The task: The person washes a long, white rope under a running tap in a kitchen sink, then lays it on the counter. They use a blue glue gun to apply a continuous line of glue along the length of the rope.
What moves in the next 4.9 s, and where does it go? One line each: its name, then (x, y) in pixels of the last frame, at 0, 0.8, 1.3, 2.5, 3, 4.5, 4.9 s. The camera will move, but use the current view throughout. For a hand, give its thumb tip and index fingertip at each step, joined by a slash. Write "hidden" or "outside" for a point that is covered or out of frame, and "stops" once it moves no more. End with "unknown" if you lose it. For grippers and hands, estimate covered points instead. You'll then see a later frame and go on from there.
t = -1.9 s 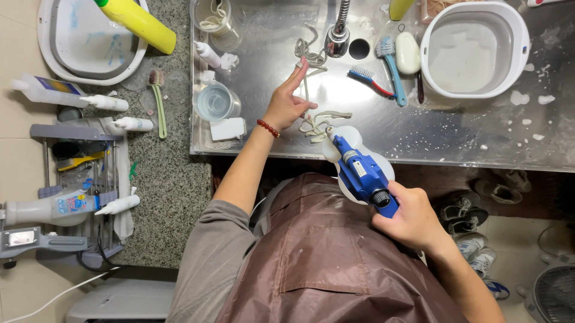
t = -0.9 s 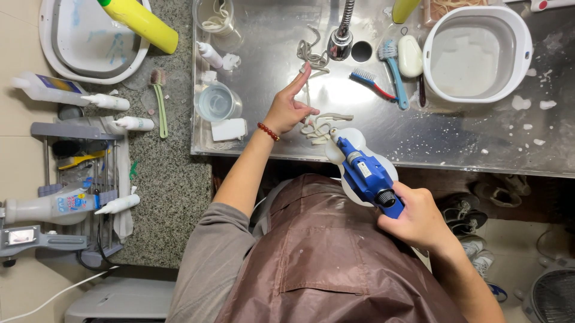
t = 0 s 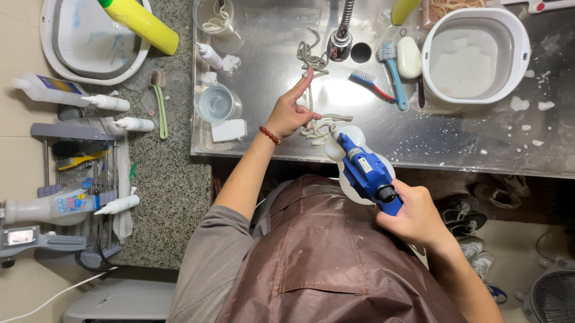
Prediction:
blue spray gun with white bottle: (367, 172) (391, 166) (386, 167) (368, 168) stops
left hand: (312, 114)/(313, 70) (314, 119)/(306, 88) (307, 117)/(312, 94) (319, 120)/(316, 65) (319, 117)/(314, 64) (321, 122)/(319, 68) (322, 123)/(319, 69)
right hand: (381, 212)/(380, 194) (393, 207)/(394, 196) (390, 207)/(393, 196) (382, 209)/(377, 190) stops

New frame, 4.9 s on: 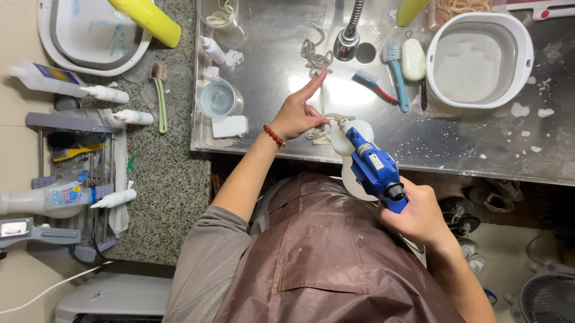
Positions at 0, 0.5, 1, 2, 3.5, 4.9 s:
blue spray gun with white bottle: (374, 170) (374, 170) (371, 172) (371, 173) (393, 172) (374, 173)
left hand: (325, 123)/(325, 68) (324, 124)/(325, 69) (323, 122)/(322, 66) (322, 119)/(320, 64) (323, 121)/(326, 85) (326, 121)/(328, 66)
right hand: (384, 208)/(380, 191) (385, 208)/(379, 189) (384, 211)/(379, 192) (386, 213)/(380, 192) (394, 212)/(393, 203) (386, 213)/(380, 195)

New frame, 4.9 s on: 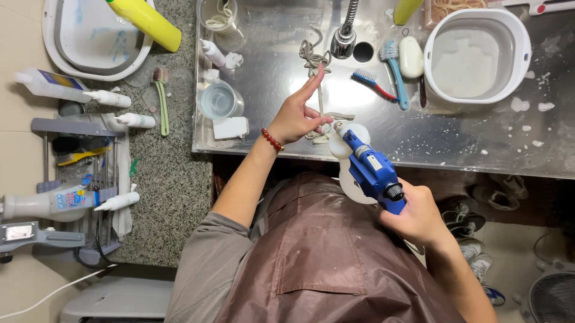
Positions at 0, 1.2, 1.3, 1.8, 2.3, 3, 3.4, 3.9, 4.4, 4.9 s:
blue spray gun with white bottle: (372, 170) (372, 178) (371, 178) (370, 177) (375, 175) (389, 168) (389, 167) (385, 168) (381, 189) (373, 181)
white shoelace rope: (321, 126) (318, 124) (317, 124) (318, 125) (319, 126) (321, 120) (319, 119) (321, 120) (309, 119) (311, 119)
left hand: (323, 121)/(323, 65) (321, 115)/(315, 62) (321, 115)/(314, 61) (322, 118)/(315, 64) (321, 120)/(313, 66) (315, 114)/(314, 78) (313, 110)/(316, 86) (320, 123)/(317, 68) (296, 84)/(292, 32) (299, 90)/(299, 39)
right hand: (384, 210)/(378, 193) (386, 219)/(380, 193) (387, 218)/(381, 195) (384, 216)/(380, 194) (386, 214)/(379, 195) (392, 211)/(397, 199) (392, 209)/(396, 199) (393, 213)/(391, 202) (392, 230)/(390, 206) (382, 223)/(382, 202)

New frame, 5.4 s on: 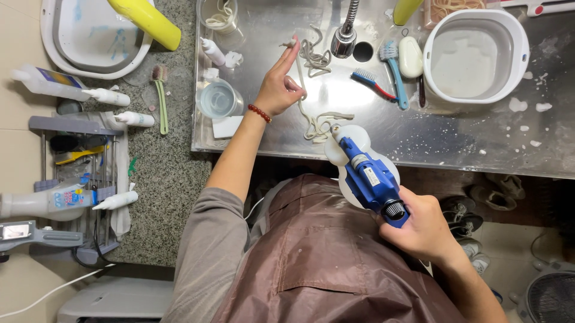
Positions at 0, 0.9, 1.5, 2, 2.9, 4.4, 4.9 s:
blue spray gun with white bottle: (371, 180) (372, 177) (373, 174) (371, 175) (371, 174) (385, 171) (384, 171)
left hand: (300, 92)/(299, 40) (301, 92)/(296, 37) (304, 97)/(303, 43) (304, 98)/(304, 44) (305, 103)/(305, 48) (313, 102)/(319, 90) (317, 112)/(313, 70)
right hand: (383, 222)/(380, 201) (382, 218)/(381, 196) (385, 212)/(383, 191) (385, 215)/(383, 196) (385, 214)/(385, 194) (395, 214)/(393, 199) (392, 215)/(393, 200)

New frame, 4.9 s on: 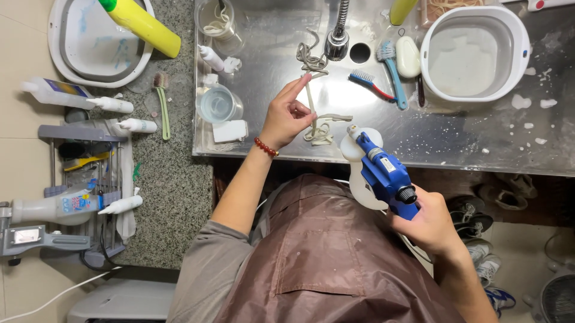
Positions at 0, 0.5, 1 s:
left hand: (314, 115)/(309, 74) (311, 112)/(313, 64) (310, 110)/(310, 62)
right hand: (391, 217)/(391, 203) (384, 216)/(378, 195) (386, 216)/(380, 197)

